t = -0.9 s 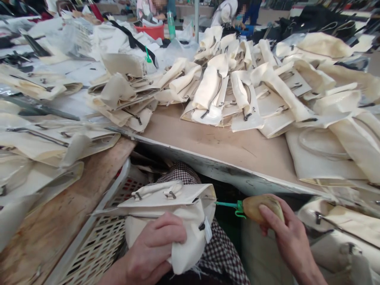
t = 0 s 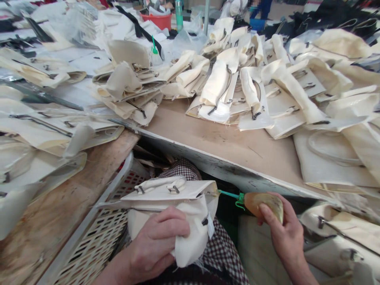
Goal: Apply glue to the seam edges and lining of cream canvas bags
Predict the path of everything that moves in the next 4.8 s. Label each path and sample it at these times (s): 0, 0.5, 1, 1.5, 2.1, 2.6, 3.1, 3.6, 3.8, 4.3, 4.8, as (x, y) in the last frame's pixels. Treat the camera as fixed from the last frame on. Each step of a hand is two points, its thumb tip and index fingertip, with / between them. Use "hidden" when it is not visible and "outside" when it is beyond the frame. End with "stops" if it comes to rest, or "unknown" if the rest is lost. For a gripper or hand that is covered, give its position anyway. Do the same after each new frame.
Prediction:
cream canvas handbag: (171, 212) (172, 212) (176, 208) (183, 202) (190, 203) (188, 203) (185, 202) (184, 201) (182, 199) (180, 199) (178, 197)
glue squeeze bottle with green nozzle: (261, 206) (258, 205) (256, 214) (257, 215) (263, 219) (262, 223) (262, 221) (260, 209) (259, 205) (259, 209) (260, 203)
left hand: (184, 246)/(182, 254) (185, 248)/(183, 254) (186, 239)/(184, 248) (186, 223)/(185, 236) (193, 219)/(189, 233) (193, 222)/(189, 234) (192, 221)/(190, 234) (192, 220)/(191, 232) (193, 219)/(192, 232) (191, 219)/(192, 233) (189, 218)/(190, 232)
right hand: (261, 203)/(267, 197) (258, 201)/(261, 197) (256, 206)/(252, 206) (257, 208)/(255, 210) (264, 213)/(258, 213) (262, 215)/(257, 219) (263, 214)/(255, 216) (259, 202)/(258, 202) (258, 199)/(259, 196) (258, 202)/(254, 201) (260, 196)/(260, 197)

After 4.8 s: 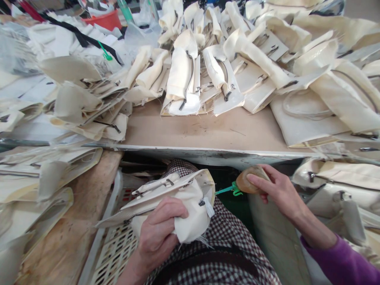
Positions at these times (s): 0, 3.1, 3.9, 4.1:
cream canvas handbag: (167, 203) (188, 225) (189, 261) (192, 247)
glue squeeze bottle with green nozzle: (251, 180) (338, 229) (331, 223) (289, 190)
left hand: (182, 219)/(185, 233) (129, 192)/(145, 188) (135, 245)/(137, 220) (148, 239)/(151, 215)
right hand: (247, 175)/(250, 174) outside/(297, 205) outside/(293, 212) (325, 185)/(271, 189)

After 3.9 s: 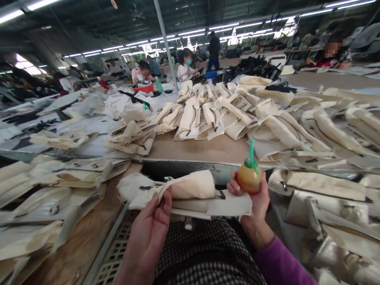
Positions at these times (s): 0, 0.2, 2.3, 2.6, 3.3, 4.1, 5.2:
cream canvas handbag: (185, 198) (188, 202) (177, 191) (194, 181) (183, 218) (182, 207) (184, 213)
glue squeeze bottle with green nozzle: (249, 176) (239, 169) hidden hidden hidden (252, 195) (239, 195)
left hand: (157, 197)/(160, 184) (162, 203)/(165, 190) (186, 182)/(186, 187) (197, 187)/(197, 188) (190, 184)/(192, 188) (190, 177)/(190, 177) (198, 182)/(193, 186)
right hand: (264, 173)/(237, 176) (251, 163)/(232, 171) unknown

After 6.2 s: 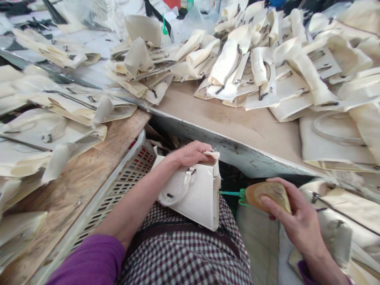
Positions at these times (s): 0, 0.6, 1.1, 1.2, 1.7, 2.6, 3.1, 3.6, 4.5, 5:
cream canvas handbag: (190, 190) (189, 189) (189, 189) (189, 189) (189, 189) (188, 190) (185, 178) (184, 184) (182, 185) (177, 183)
glue squeeze bottle with green nozzle: (265, 196) (274, 203) (262, 197) (262, 198) (261, 210) (265, 207) (288, 206) (261, 208) stops
left hand: (214, 161)/(207, 163) (212, 160)/(207, 165) (212, 161)/(207, 165) (213, 161)/(208, 165) (213, 161)/(208, 165) (211, 161)/(208, 167) (193, 155)/(206, 159) (196, 163)/(203, 168) (194, 166)/(200, 174) (195, 175)/(198, 185)
right hand: (262, 195)/(268, 184) (273, 198)/(272, 188) (261, 194)/(264, 185) (260, 196)/(263, 186) (260, 206)/(259, 195) (264, 204)/(266, 192) (290, 202)/(287, 192) (260, 204)/(263, 195) stops

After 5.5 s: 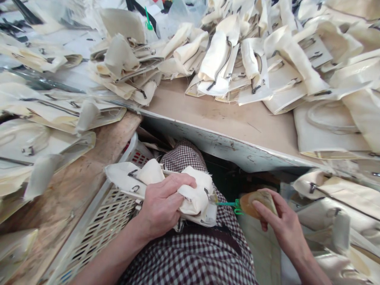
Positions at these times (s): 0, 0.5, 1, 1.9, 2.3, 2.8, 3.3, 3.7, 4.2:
cream canvas handbag: (165, 192) (157, 204) (154, 206) (153, 207) (149, 210) (151, 207) (152, 205) (150, 209) (149, 213)
left hand: (184, 191)/(192, 199) (185, 218)/(188, 222) (183, 221)/(185, 227) (184, 222)/(186, 227) (180, 225)/(181, 233) (181, 221)/(184, 227) (177, 215)/(182, 228) (173, 219)/(183, 230) (175, 227)/(182, 237)

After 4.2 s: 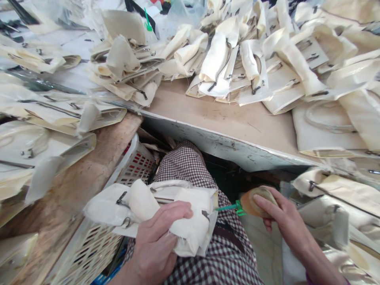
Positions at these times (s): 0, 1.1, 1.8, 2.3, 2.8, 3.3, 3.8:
glue squeeze bottle with green nozzle: (257, 203) (257, 206) (262, 220) (261, 215) (262, 213) stops
right hand: (256, 195)/(256, 195) (254, 198)/(251, 202) (263, 212)/(256, 209) (260, 207)/(254, 204) (261, 205)/(257, 203) stops

